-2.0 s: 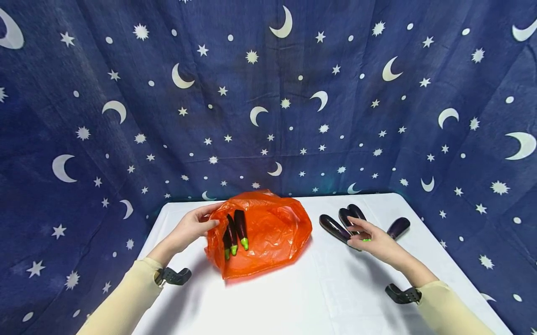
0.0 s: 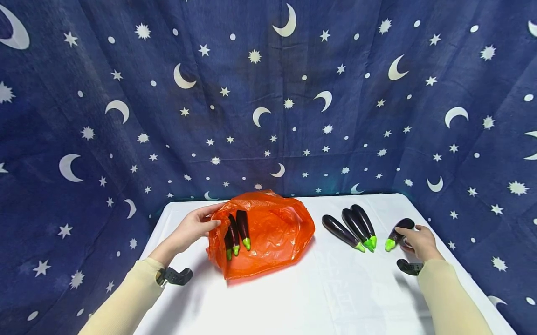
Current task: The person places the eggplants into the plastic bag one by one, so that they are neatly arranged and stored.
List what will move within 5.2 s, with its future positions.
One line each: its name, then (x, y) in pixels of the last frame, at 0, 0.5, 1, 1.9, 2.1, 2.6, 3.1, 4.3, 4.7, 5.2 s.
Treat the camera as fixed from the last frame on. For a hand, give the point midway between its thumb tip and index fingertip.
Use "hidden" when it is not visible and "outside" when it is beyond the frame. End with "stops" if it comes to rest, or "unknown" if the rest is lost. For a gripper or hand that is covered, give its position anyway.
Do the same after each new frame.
dark purple eggplant with green stem: (400, 233) (400, 233) (400, 233) (398, 231) (397, 230) (397, 227) (383, 214) (320, 220) (303, 233) (275, 234)
right hand: (414, 230) (413, 231) (412, 232) (409, 229) (409, 229) (409, 226) (392, 211) (326, 214) (307, 228) (277, 227)

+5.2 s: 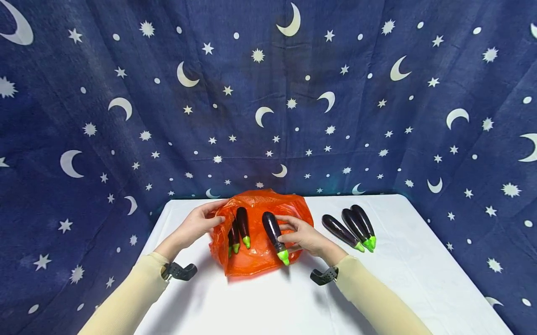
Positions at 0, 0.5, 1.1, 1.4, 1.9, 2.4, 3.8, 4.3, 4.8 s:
dark purple eggplant with green stem: (274, 235) (260, 228) (258, 224) (257, 222) stops
right hand: (277, 228) (263, 221) (260, 219) (258, 218) (257, 219) (255, 217) (257, 224) (273, 235) (320, 225)

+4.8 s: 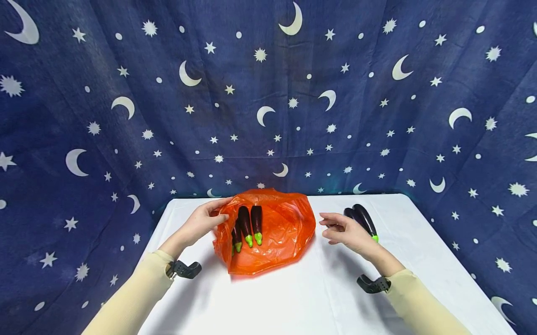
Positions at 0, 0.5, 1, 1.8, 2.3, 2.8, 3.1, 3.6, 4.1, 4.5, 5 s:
right hand: (324, 226) (366, 215) (378, 212) (375, 218) (374, 220) (373, 222) (373, 222) (372, 221) (372, 221) (375, 219) (379, 214)

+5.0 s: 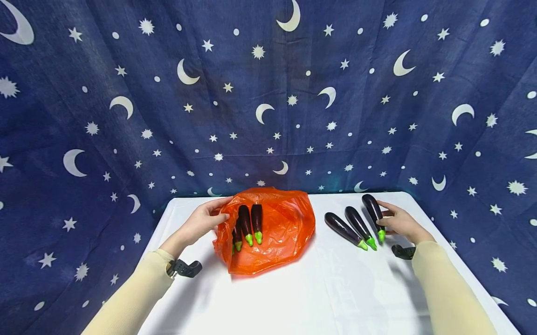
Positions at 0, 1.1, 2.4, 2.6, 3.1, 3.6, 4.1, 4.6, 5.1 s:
dark purple eggplant with green stem: (375, 215) (343, 206) (285, 230) (276, 230) (271, 222) (268, 219) stops
right hand: (380, 213) (350, 204) (290, 229) (279, 228) (272, 217) (270, 213) stops

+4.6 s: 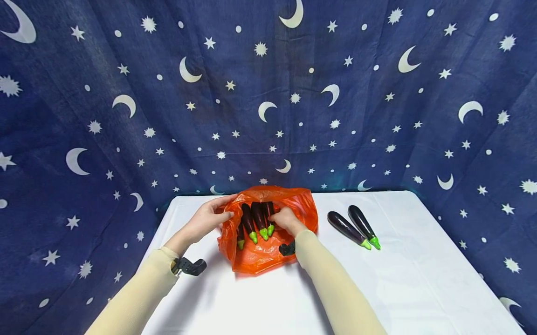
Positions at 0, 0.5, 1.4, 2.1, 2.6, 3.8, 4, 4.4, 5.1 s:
right hand: (271, 212) (271, 213) (273, 213) (271, 219) (281, 224) (340, 214) (348, 211) (363, 206) (369, 209)

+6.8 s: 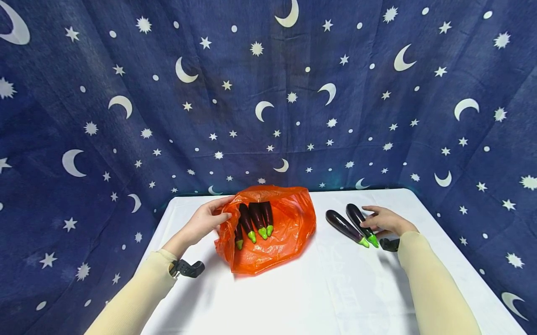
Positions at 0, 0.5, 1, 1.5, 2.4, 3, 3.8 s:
dark purple eggplant with green stem: (361, 223) (361, 223) (360, 223) (360, 223) (360, 222) (361, 220) (353, 206)
right hand: (366, 218) (366, 221) (366, 222) (365, 221) (364, 221) (365, 218) (357, 202)

